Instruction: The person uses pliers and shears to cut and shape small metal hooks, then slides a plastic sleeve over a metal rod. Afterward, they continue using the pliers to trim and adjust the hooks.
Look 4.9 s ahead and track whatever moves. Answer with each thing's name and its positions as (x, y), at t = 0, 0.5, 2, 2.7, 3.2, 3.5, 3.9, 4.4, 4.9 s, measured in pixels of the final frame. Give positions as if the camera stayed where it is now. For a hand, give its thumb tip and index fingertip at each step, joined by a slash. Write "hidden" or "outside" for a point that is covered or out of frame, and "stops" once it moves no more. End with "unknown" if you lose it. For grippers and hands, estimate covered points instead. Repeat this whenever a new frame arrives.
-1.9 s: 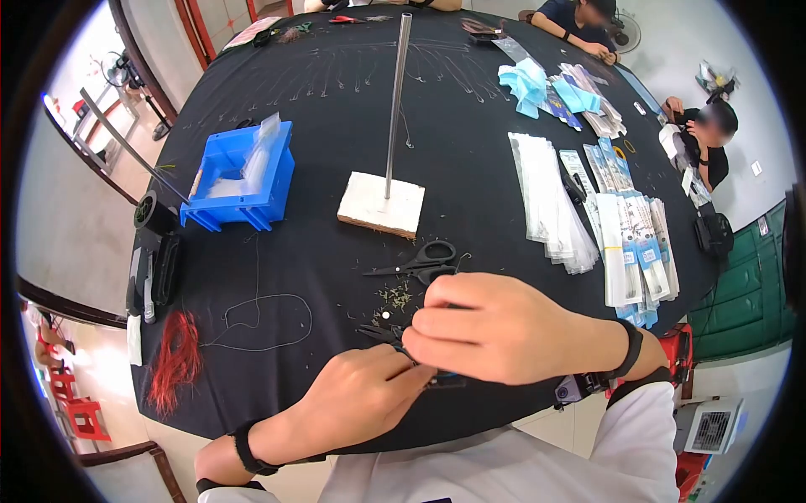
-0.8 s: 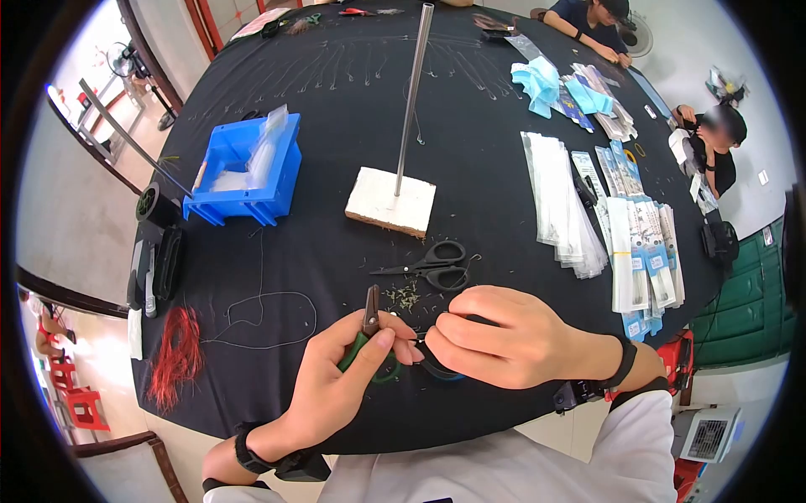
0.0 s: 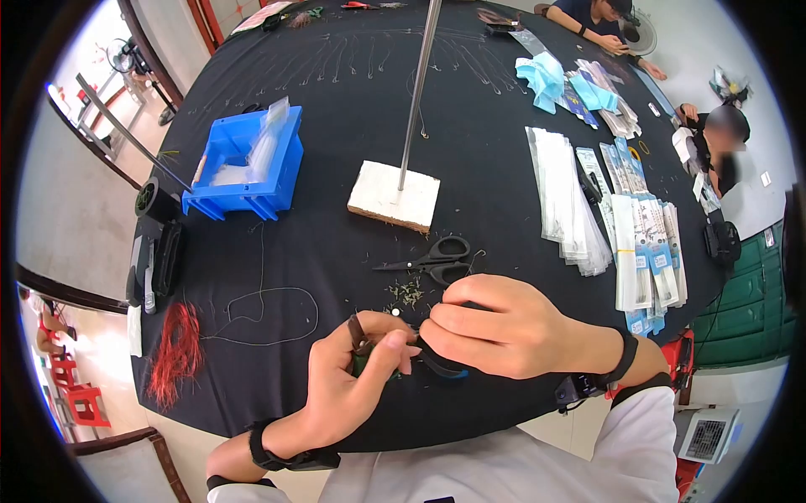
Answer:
green-handled scissors: (360, 348) (358, 331) (320, 295) (369, 332) (315, 294) (318, 298) (320, 300) (321, 302) (323, 306)
black and teal pliers: (432, 360) (432, 360) (461, 243) (423, 250) (424, 257) (421, 265) (428, 261) (427, 269) (437, 270)
metal fishing hook with line: (418, 336) (416, 318) (378, 250) (398, 265) (362, 240) (365, 242) (363, 241) (365, 243) (373, 254)
left hand: (396, 333)/(409, 337) (401, 318)/(413, 319) (350, 267)/(369, 269) (386, 283)/(385, 271) (347, 267)/(354, 256) (351, 270)/(354, 256) (343, 266)/(352, 258) (353, 267)/(351, 257) (347, 271)/(357, 260)
right hand: (446, 337)/(436, 334) (444, 318)/(432, 308) (439, 272)/(430, 262) (410, 276)/(409, 270) (425, 281)/(419, 246) (431, 285)/(431, 256) (434, 276)/(434, 247) (429, 287)/(441, 269) (422, 290)/(444, 274)

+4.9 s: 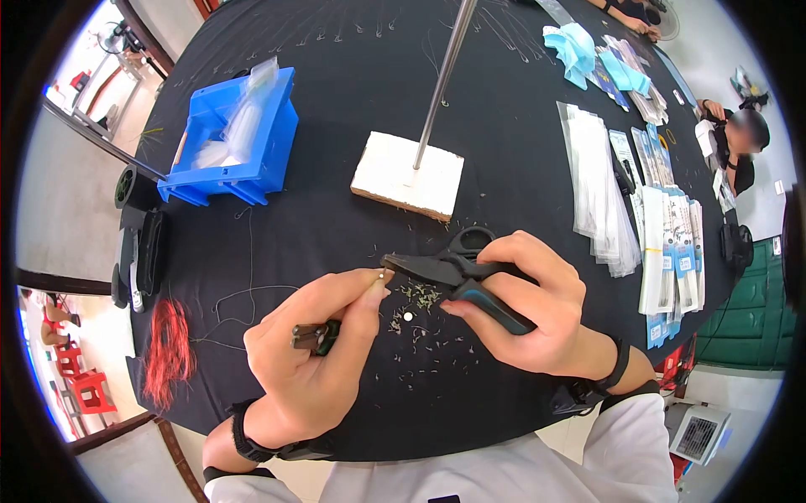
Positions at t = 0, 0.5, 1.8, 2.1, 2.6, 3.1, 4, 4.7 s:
green-handled scissors: (320, 337) (319, 340) (316, 322) (318, 328) (312, 362) (355, 357) (367, 367) (359, 345)
black and teal pliers: (463, 279) (460, 276) (461, 274) (461, 274) (523, 224) (470, 275) (468, 265) (445, 287)
metal fishing hook with line: (384, 264) (383, 263) (388, 261) (388, 261) (399, 312) (436, 323) (434, 313) (429, 315)
left hand: (350, 291)/(363, 274) (365, 294)/(372, 276) (365, 285)/(384, 270) (363, 290)/(381, 271) (355, 320)/(374, 300) (409, 327)/(427, 312) (407, 320)/(418, 304) (413, 321)/(415, 306)
right hand: (446, 307)/(475, 290) (446, 300)/(475, 286) (445, 301)/(466, 292) (446, 306)/(458, 291) (501, 245)/(507, 262) (445, 344)/(443, 310) (442, 322)/(450, 299) (447, 320)/(456, 298)

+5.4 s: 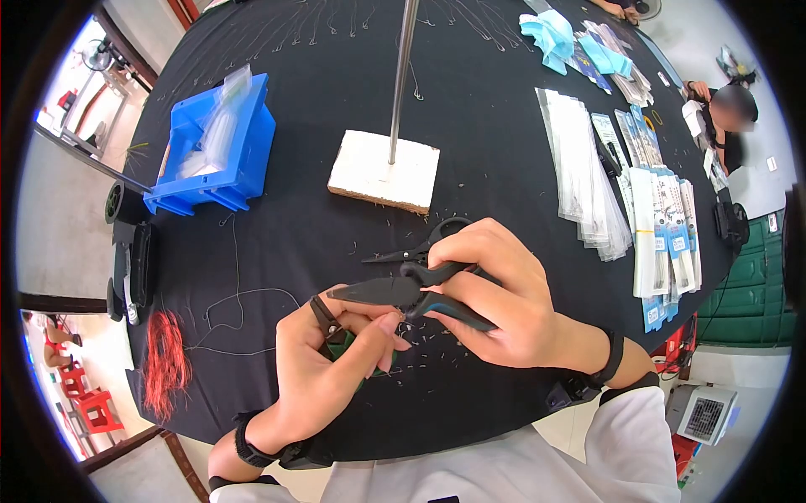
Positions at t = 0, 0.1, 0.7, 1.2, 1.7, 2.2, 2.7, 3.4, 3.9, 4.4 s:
green-handled scissors: (338, 337) (339, 336) (289, 333) (297, 344) (306, 333) (306, 325) (308, 321) (304, 318) (323, 333) (311, 327)
black and teal pliers: (422, 292) (421, 295) (429, 275) (424, 300) (421, 311) (410, 304) (411, 296) (404, 296) (415, 291) (413, 281)
metal fishing hook with line: (402, 313) (405, 316) (350, 272) (356, 276) (363, 275) (357, 270) (356, 274) (355, 267) (365, 272) (352, 265)
left hand: (389, 317)/(394, 313) (391, 318)/(396, 314) (325, 293)/(341, 293) (323, 301)/(336, 303) (339, 296)/(350, 301) (338, 289)/(344, 293) (340, 287)/(352, 295) (342, 287)/(347, 291) (342, 278)/(351, 290) (327, 275)/(342, 283)
right hand: (432, 310)/(439, 289) (431, 308)/(439, 287) (432, 311)/(431, 279) (423, 334)/(422, 306) (420, 346)/(424, 325) (411, 339)/(416, 318) (414, 322)/(426, 329) (408, 333)/(418, 328) (419, 322)/(421, 311) (418, 323)/(407, 298)

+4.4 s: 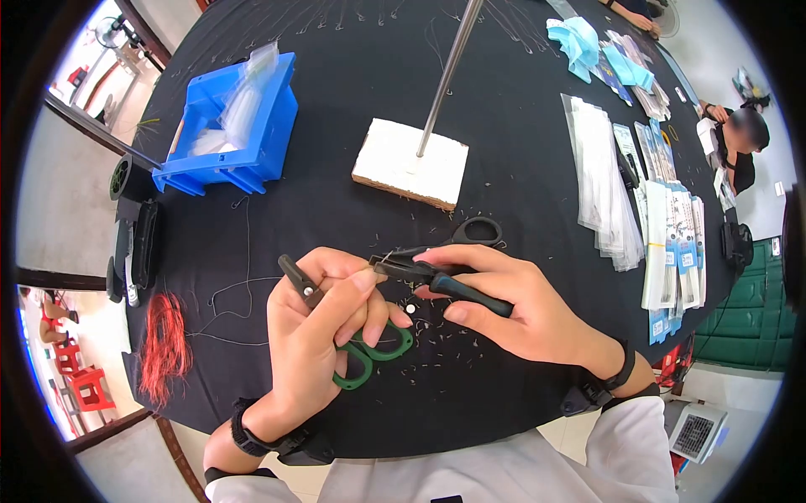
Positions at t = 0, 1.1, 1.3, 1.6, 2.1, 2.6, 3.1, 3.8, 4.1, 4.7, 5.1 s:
green-handled scissors: (335, 323) (331, 325) (333, 325) (336, 325) (340, 329) (340, 329) (343, 341) (343, 371) (355, 368) (341, 335) (311, 340)
black and teal pliers: (442, 279) (452, 271) (450, 275) (451, 282) (462, 282) (461, 276) (485, 222) (455, 280) (456, 282) (450, 274) (446, 308)
metal fishing hook with line: (382, 259) (379, 259) (381, 262) (383, 265) (392, 272) (391, 267) (419, 316) (414, 314) (430, 323) (417, 300) (379, 269)
right hand: (445, 323)/(434, 296) (458, 298)/(465, 265) (463, 299)/(466, 270) (450, 308)/(474, 289) (448, 307)/(481, 296) (449, 297)/(481, 291) (483, 241)/(498, 234) (455, 331)/(436, 319) (449, 334)/(442, 315) (457, 307)/(455, 286) (446, 346)/(437, 320)

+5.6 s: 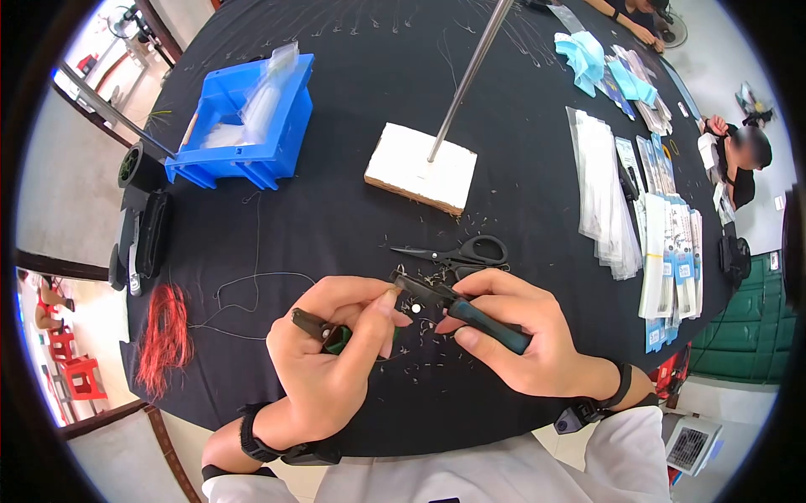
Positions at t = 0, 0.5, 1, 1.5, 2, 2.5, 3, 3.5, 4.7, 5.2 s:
green-handled scissors: (334, 337) (339, 336) (344, 333) (344, 342) (332, 345) (325, 307) (371, 344) (375, 346) (250, 317) (249, 339)
black and teal pliers: (458, 307) (466, 302) (470, 298) (470, 295) (463, 304) (452, 322) stops
black scissors: (457, 258) (457, 258) (457, 258) (457, 258) (457, 258) (457, 258) (457, 258) (457, 258) (478, 257) (486, 250)
metal fishing hook with line: (399, 274) (407, 281) (410, 272) (409, 271) (399, 275) (383, 256) (447, 322) (443, 322) (308, 235) (322, 261)
left hand: (372, 296)/(382, 295) (384, 303)/(392, 297) (384, 299)/(391, 290) (382, 306)/(387, 296) (375, 298)/(371, 281) (358, 265)/(370, 261) (428, 324)/(435, 319) (427, 329)/(429, 321) (264, 233)/(287, 239) (281, 266)/(301, 271)
right hand: (455, 340)/(447, 322) (471, 336)/(466, 324) (476, 327)/(486, 333) (475, 325)/(481, 329) (476, 336)/(471, 348) (463, 353)/(474, 332) (458, 330)/(460, 318) (460, 321)/(459, 316) (508, 275)/(515, 250) (514, 269)/(523, 252)

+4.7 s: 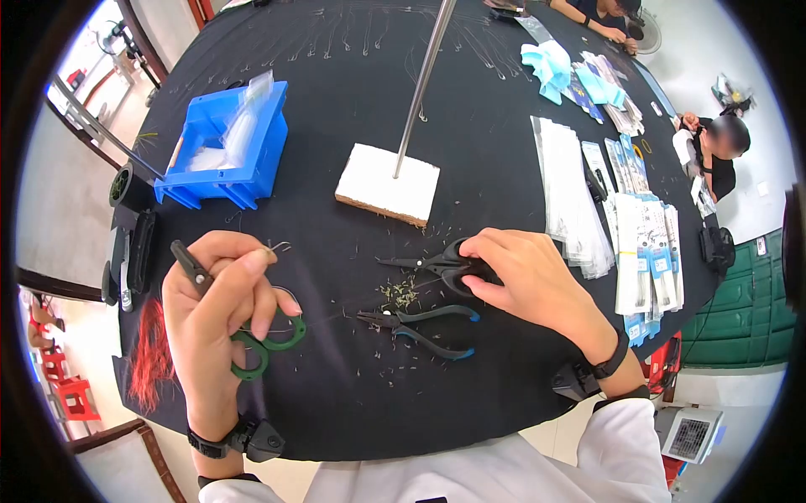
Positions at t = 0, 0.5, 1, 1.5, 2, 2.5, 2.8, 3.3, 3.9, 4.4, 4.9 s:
green-handled scissors: (232, 317) (231, 334) (316, 332) (328, 324) (328, 325) (325, 323) (324, 321) (342, 339) (355, 348) (359, 376) (332, 366)
black scissors: (443, 264) (452, 257) (442, 309) (440, 318) (438, 318) (436, 301) (433, 245) stops
metal fishing hook with line: (280, 246) (290, 267) (382, 293) (391, 292) (389, 289) (388, 290) (397, 296) (414, 315) (416, 305) (465, 298) (527, 273)
left hand: (243, 245)/(262, 250) (256, 271)/(274, 276) (362, 285)/(367, 297) (370, 285)/(381, 296) (369, 281)/(377, 293) (366, 282)/(376, 291) (375, 299)/(379, 301) (395, 324)/(400, 321) (392, 330)/(404, 309) (390, 379)/(397, 338) (362, 359)/(356, 334)
right hand: (473, 280)/(477, 256) (478, 273)/(486, 257) (462, 346)/(449, 327) (459, 349)/(442, 326) (452, 341)/(448, 331) (452, 322)/(458, 314) (463, 255)/(472, 230) (428, 314)/(428, 308) (433, 312)/(436, 310) (480, 311)/(479, 314) (536, 287)/(536, 292)

